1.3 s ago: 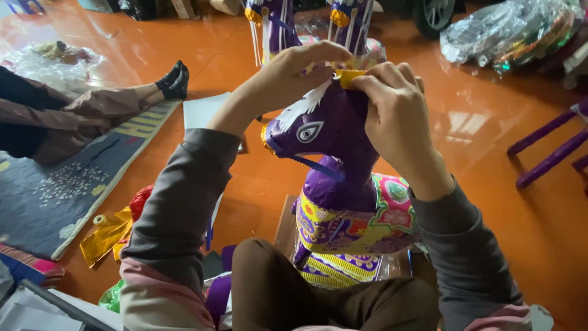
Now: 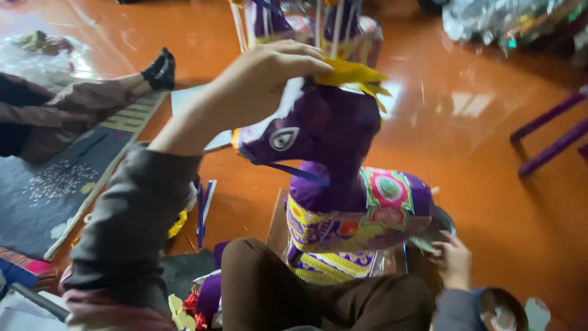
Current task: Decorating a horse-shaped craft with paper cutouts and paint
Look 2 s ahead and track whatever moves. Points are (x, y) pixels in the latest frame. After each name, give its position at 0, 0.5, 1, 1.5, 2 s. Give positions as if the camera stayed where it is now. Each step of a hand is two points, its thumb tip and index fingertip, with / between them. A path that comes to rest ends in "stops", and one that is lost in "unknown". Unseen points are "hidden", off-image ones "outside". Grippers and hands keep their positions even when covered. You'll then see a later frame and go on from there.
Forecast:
long dark glue brush: hidden (434, 154) (403, 129) (405, 122) (392, 115)
left hand: (285, 71)/(331, 72) (319, 61)/(347, 73) (329, 65)/(348, 72) (323, 56)/(348, 70) (306, 57)/(345, 74)
right hand: (438, 247)/(441, 231) (494, 196)/(479, 173) (477, 172)/(456, 149) (467, 161)/(433, 133) (443, 145)/(419, 133)

